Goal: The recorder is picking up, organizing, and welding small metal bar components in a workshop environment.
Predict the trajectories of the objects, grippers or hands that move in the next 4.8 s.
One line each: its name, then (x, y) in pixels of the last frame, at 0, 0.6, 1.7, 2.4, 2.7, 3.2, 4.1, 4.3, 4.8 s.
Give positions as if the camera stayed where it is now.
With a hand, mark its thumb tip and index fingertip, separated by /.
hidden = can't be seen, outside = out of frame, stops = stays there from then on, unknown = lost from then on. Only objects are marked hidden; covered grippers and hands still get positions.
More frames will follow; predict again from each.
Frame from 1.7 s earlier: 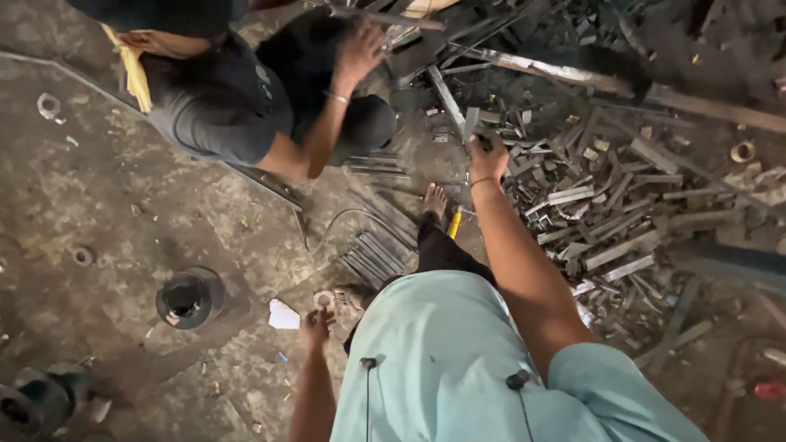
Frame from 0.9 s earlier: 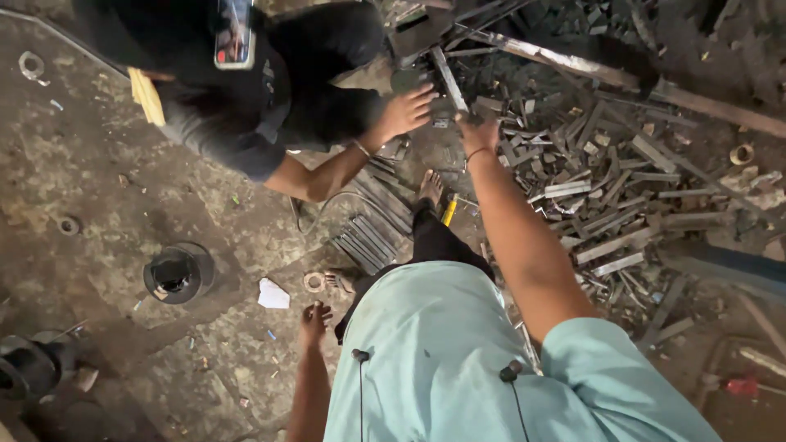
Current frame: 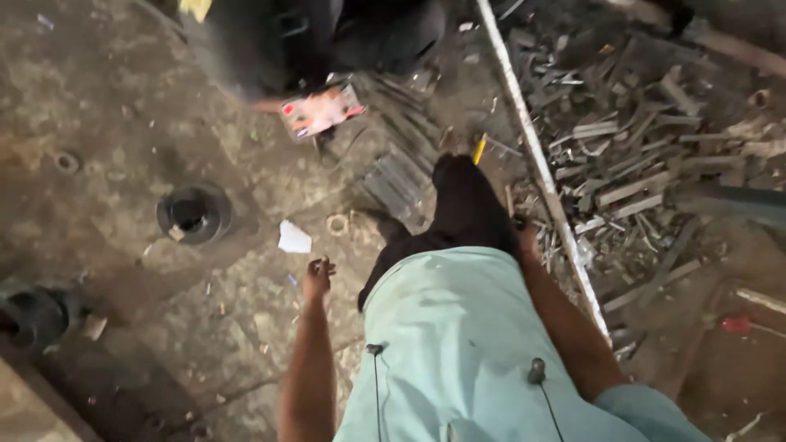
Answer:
small dark metal piece: (519, 223) (479, 218) (456, 336) (438, 344) (438, 348) hidden hidden hidden (414, 341)
left hand: (328, 253)/(326, 255) (357, 344)/(352, 342) (308, 302)/(306, 301) (297, 315)/(296, 315) (296, 317)/(296, 318) (298, 335)/(298, 330) (259, 373)/(260, 373) (237, 345)/(233, 342) (234, 337)/(233, 332)
right hand: (507, 219)/(515, 211) (470, 222)/(482, 204) (446, 336)/(456, 327) (433, 341)/(439, 336) (432, 343)/(439, 339) (430, 337)/(431, 339) (416, 333)/(416, 328) (393, 320)/(401, 312) (401, 337)/(411, 331)

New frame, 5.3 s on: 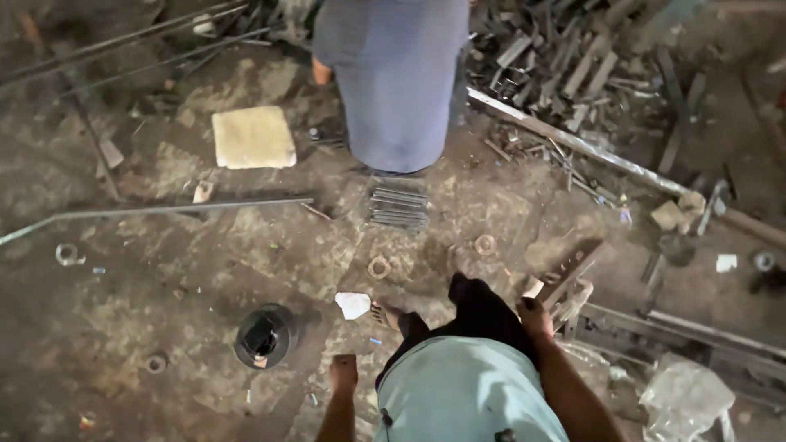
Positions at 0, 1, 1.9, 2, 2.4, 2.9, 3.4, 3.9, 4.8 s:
small dark metal piece: (529, 303) (586, 260) (637, 161) (648, 139) (639, 118) (619, 120) (611, 119) (613, 118) (617, 116)
left hand: (352, 348)/(349, 353) (437, 229)/(430, 233) (490, 150)/(481, 156) (491, 167)/(485, 175) (496, 177)/(487, 190) (482, 143)/(478, 153) (481, 158)/(471, 171) (485, 148)/(481, 161) (486, 149)/(478, 163)
right hand: (518, 302)/(525, 297) (579, 253)/(578, 254) (628, 156)/(625, 163) (637, 138)/(634, 144) (628, 116)/(625, 118) (609, 120)/(607, 120) stops

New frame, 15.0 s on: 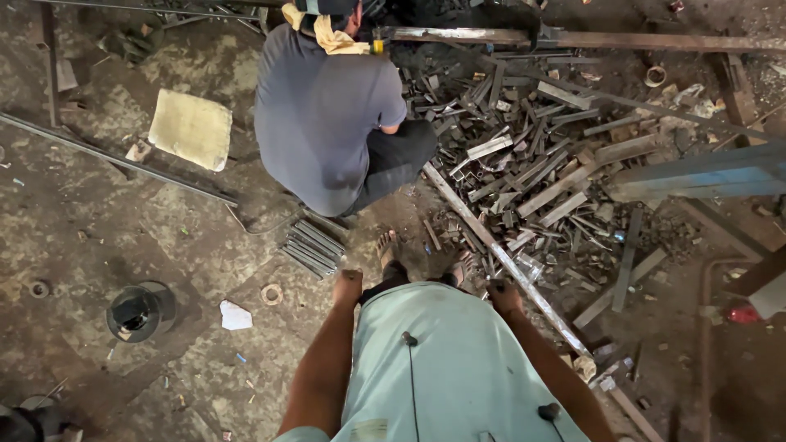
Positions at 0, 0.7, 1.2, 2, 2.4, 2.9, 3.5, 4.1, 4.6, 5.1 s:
small dark metal piece: (499, 287) (496, 290) (488, 294) (490, 307) (497, 319) (511, 339) (514, 343) (513, 339) (512, 339) hidden
left hand: (361, 268)/(353, 272) (360, 269)/(352, 272) (352, 274)/(346, 277) (358, 280)/(350, 281) (368, 285)/(360, 285) (378, 296)/(370, 298) (381, 299)/(372, 300) (382, 300)/(372, 300) (380, 300)/(372, 301) (366, 313)/(358, 313)
right hand: (486, 283)/(490, 282) (484, 287)/(488, 284) (477, 290)/(481, 285) (479, 301)/(483, 298) (488, 315)/(491, 315) (500, 331)/(500, 331) (503, 336)/(505, 335) (503, 334)/(505, 334) (501, 333)/(503, 332) (487, 336)/(490, 333)

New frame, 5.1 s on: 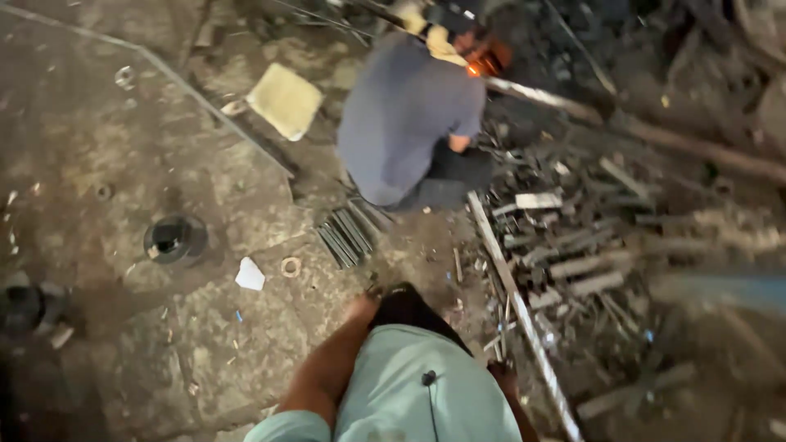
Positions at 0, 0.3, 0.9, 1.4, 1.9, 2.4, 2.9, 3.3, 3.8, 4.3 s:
left hand: (377, 293)/(369, 293) (349, 303)/(339, 301) (290, 334)/(284, 336) (273, 323)/(267, 324) (270, 336)/(266, 339) (269, 344)/(265, 345) (271, 335)/(268, 338) stops
right hand: (487, 361)/(490, 362) (483, 375)/(489, 365) (404, 306)/(414, 300) (423, 344)/(427, 348) (407, 327)/(419, 323) (411, 330)/(422, 324) (394, 367)/(404, 360) (375, 390)/(390, 378) (395, 346)/(409, 334) (397, 329)/(409, 321)

